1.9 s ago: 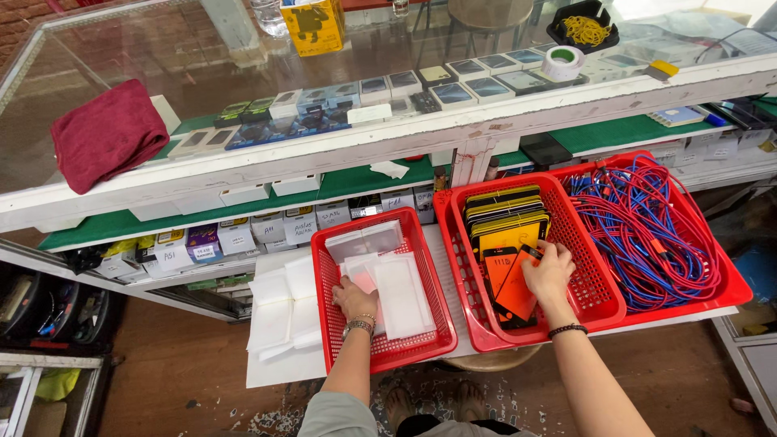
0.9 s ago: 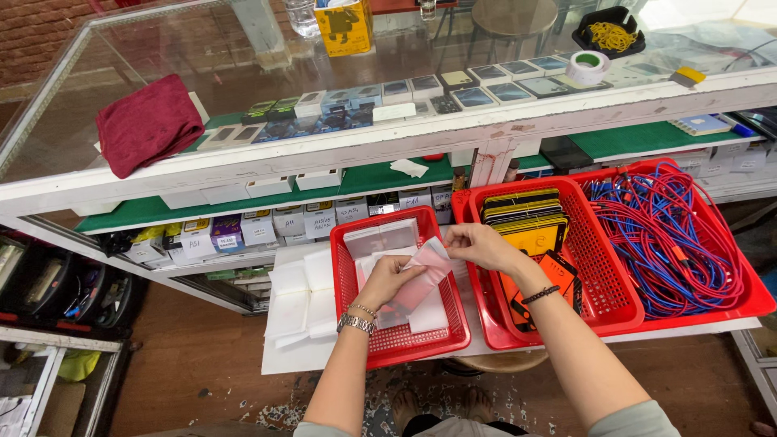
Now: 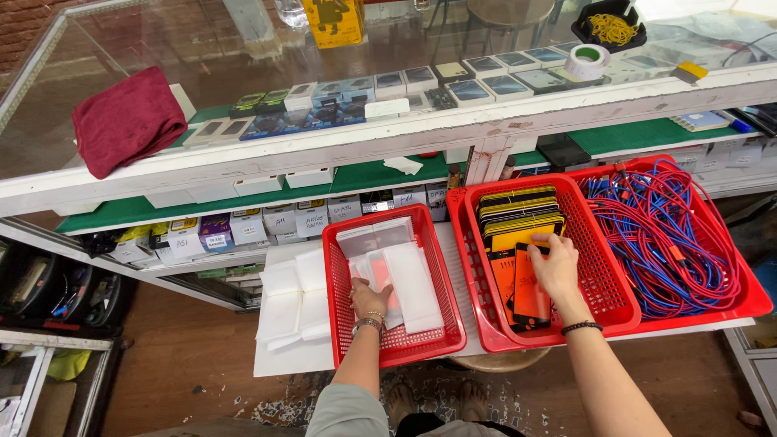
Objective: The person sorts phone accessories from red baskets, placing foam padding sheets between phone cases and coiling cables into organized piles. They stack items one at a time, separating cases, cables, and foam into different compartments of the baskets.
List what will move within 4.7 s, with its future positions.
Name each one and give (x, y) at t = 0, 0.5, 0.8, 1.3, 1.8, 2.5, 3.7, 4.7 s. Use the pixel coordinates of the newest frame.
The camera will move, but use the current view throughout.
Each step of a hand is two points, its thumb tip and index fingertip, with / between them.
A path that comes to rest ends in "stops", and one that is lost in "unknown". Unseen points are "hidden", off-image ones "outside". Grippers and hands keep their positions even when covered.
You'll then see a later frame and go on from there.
orange phone screen panel: (381, 279) (366, 263) (384, 251) (494, 214) (534, 293) (545, 296) (545, 296) hidden
orange phone screen panel: hidden hidden hidden hidden hidden hidden (411, 248) (532, 280)
white foam sleeve: hidden (364, 261) (380, 249) (435, 286) (407, 295) (411, 270) (419, 302) (419, 302)
white foam sleeve: hidden hidden hidden hidden hidden hidden (409, 245) (377, 277)
left hand: (392, 285)/(364, 280) (362, 269)/(352, 265) (374, 232)/(380, 228) (434, 270)/(435, 271) (386, 274)/(363, 282) (367, 256)/(387, 255) (384, 241)/(378, 232) (393, 274)/(371, 263)
right hand: (530, 247)/(536, 235) (444, 244)/(443, 230) (407, 277)/(404, 277) (536, 193)/(534, 191) (540, 257)/(559, 248) (407, 326)/(403, 289) (429, 260)/(427, 257) (554, 247)/(562, 237)

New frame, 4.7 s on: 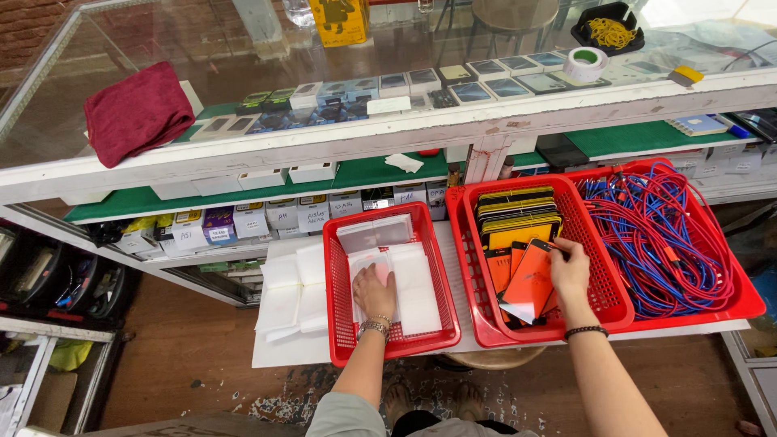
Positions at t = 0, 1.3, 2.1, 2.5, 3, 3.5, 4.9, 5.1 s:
orange phone screen panel: hidden (411, 254) (535, 287) (539, 290) (539, 290) (539, 290) (539, 290) hidden
orange phone screen panel: hidden hidden hidden hidden hidden (360, 268) (544, 240) (532, 280)
white foam sleeve: (376, 274) (407, 310) hidden hidden hidden hidden hidden hidden
white foam sleeve: hidden (412, 259) (410, 290) (410, 290) (411, 276) (405, 277) hidden hidden
white foam sleeve: hidden hidden hidden hidden hidden (314, 235) (416, 299) (393, 306)
left hand: (393, 272)/(371, 260) (410, 248)/(414, 247) (386, 285)/(362, 275) (375, 270)/(373, 270) (391, 257)/(391, 271) (355, 250)/(350, 247) (423, 273)/(422, 273) (385, 266)/(374, 261)
right hand: (552, 249)/(561, 239) (427, 247)/(427, 237) (534, 262)/(560, 248) (526, 237)/(543, 220) (398, 301)/(388, 285) (387, 294)/(393, 265) (567, 217)/(584, 206) (552, 251)/(567, 241)

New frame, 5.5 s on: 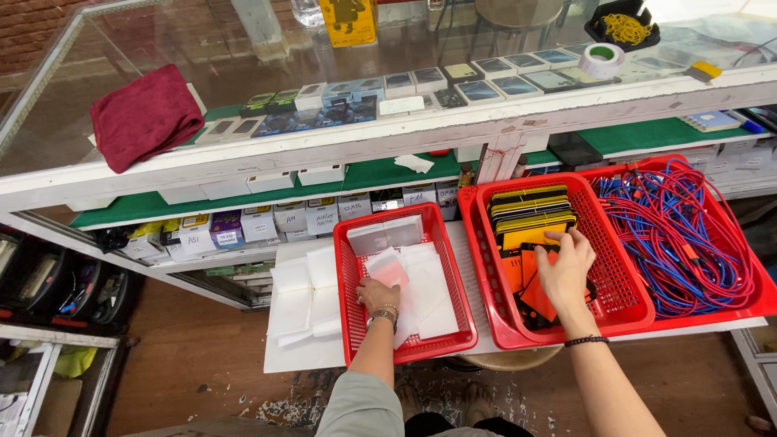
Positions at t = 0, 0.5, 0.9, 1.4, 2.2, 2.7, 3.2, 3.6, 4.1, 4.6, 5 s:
orange phone screen panel: (390, 278) (363, 247) (396, 250) (438, 259) (562, 279) (561, 279) (561, 279) (561, 279) hidden hidden hidden
orange phone screen panel: hidden hidden hidden hidden hidden hidden (389, 227) (448, 231) (540, 282) (560, 288) (560, 288)
white foam sleeve: (407, 313) (407, 313) (407, 313) (407, 313) (407, 313) (407, 313) (407, 313) (407, 313) (407, 313) (407, 313) (393, 322)
white foam sleeve: (388, 274) (365, 244) (395, 245) (437, 256) (421, 281) (421, 281) hidden hidden hidden hidden hidden
white foam sleeve: hidden hidden hidden hidden hidden (388, 262) (390, 231) (441, 266) (401, 265) (433, 246) (450, 262)
left hand: (401, 285)/(363, 279) (364, 251)/(364, 250) (383, 232)/(385, 225) (430, 249)/(434, 246) (389, 279)/(368, 272) (398, 270)/(390, 274) (385, 218)/(389, 217) (446, 258)/(446, 257) (396, 249)/(388, 245) (376, 244)/(382, 251) (415, 316)/(404, 302)
right hand: (538, 251)/(549, 235) (448, 254)/(448, 242) (414, 263)/(415, 260) (452, 226)/(451, 223) (524, 240)/(532, 224) (469, 244)/(470, 231) (413, 256)/(407, 248) (463, 204)/(461, 204) (560, 241)/(570, 230) (436, 236)/(433, 224) (460, 248)/(458, 246)

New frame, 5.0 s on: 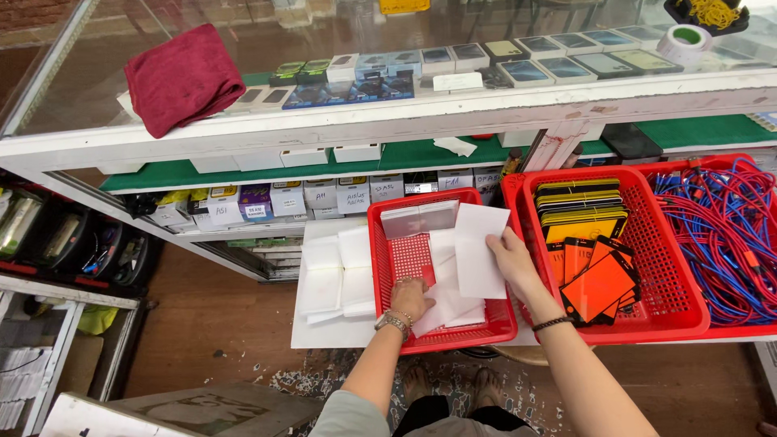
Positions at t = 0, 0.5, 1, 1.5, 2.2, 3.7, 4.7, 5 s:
orange phone screen panel: (599, 286) (599, 286) (577, 290) (560, 279) (557, 275) (583, 249) (573, 215) (565, 220)
white foam sleeve: (481, 250) (447, 266) (466, 274) stops
left hand: (436, 301)/(425, 286) (426, 269)/(422, 265) (545, 244)/(542, 240) (548, 257)/(538, 234) (544, 256)/(510, 243) (573, 233)/(549, 210) (542, 184)/(532, 190) (561, 204)/(550, 186)
right hand: (489, 237)/(486, 234) (455, 265)/(459, 240) (582, 258)/(592, 258) (553, 263)/(577, 246) (549, 259)/(585, 251) (608, 238)/(587, 218) (560, 248)/(585, 201) (547, 254)/(539, 216)

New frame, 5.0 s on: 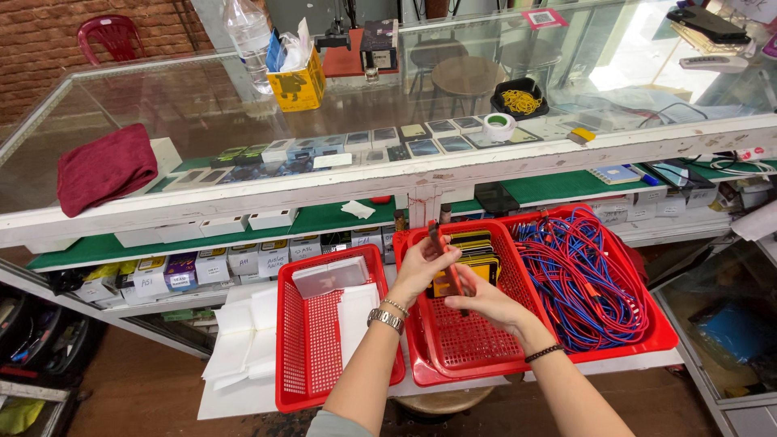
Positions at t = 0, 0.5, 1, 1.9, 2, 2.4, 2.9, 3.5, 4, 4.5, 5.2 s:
orange phone screen panel: (448, 267) (466, 256) (445, 253) (440, 230) (433, 240) (429, 288) (437, 288) (465, 286) stops
bundle of foam-sleeved dark panels: (330, 277) (330, 277) (330, 277) (330, 277) (330, 277) (330, 277) (330, 277) (330, 277) (330, 277) (330, 277) (348, 278)
yellow rubber band: hidden hidden (533, 116) (457, 207) (450, 222) (450, 258) (439, 283) (467, 286) (472, 284) stops
left hand: (455, 254)/(450, 240) (486, 286)/(464, 245) (450, 256)/(454, 255) (429, 243)/(448, 225) (424, 246)/(448, 232) (431, 293)/(448, 279) (448, 301)/(448, 283) (385, 267)/(377, 258) (354, 311)/(335, 313) (359, 304)/(338, 291) (352, 284)/(352, 284)
right hand: (447, 301)/(444, 267) (471, 273)/(457, 270) (527, 120)/(529, 115) (456, 210)/(458, 209) (454, 230)/(453, 226) (466, 215)/(452, 226) (479, 282)/(464, 272) (480, 269)/(471, 273) (447, 262)/(449, 251) (378, 326)/(403, 307) (371, 286)/(375, 276)

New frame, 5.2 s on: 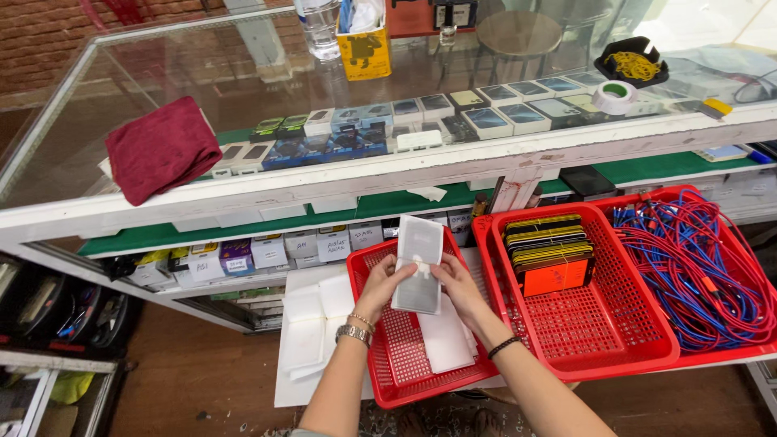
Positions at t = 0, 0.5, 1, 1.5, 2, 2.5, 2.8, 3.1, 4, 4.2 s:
bundle of foam-sleeved dark panels: (418, 265) (419, 315) (392, 315) (402, 316) (411, 320) (433, 356) stops
black phone screen panel: hidden hidden hidden hidden hidden (410, 291) (411, 277) (430, 283) (555, 314) (560, 315)
white foam sleeve: hidden hidden hidden hidden hidden (409, 291) (412, 278) (432, 294) (384, 307) (381, 314)
thin tan rubber band: (418, 263) (414, 309) (429, 287) (433, 301) stops
left hand: (410, 267)/(407, 266) (413, 313)/(424, 313) (386, 297)/(389, 295) (413, 313)/(375, 303) (411, 314)/(387, 304) (409, 276)/(389, 285) (405, 257)/(409, 254) (440, 278)/(442, 274) (376, 298)/(362, 278) (389, 310)/(400, 280)
right hand: (430, 269)/(430, 258) (420, 311)/(423, 311) (435, 283)/(437, 283) (431, 328)/(429, 307) (413, 337)/(433, 311) (428, 311)/(433, 300) (431, 304)/(430, 289) (455, 267)/(456, 245) (537, 276)/(542, 262) (427, 327)/(438, 306)

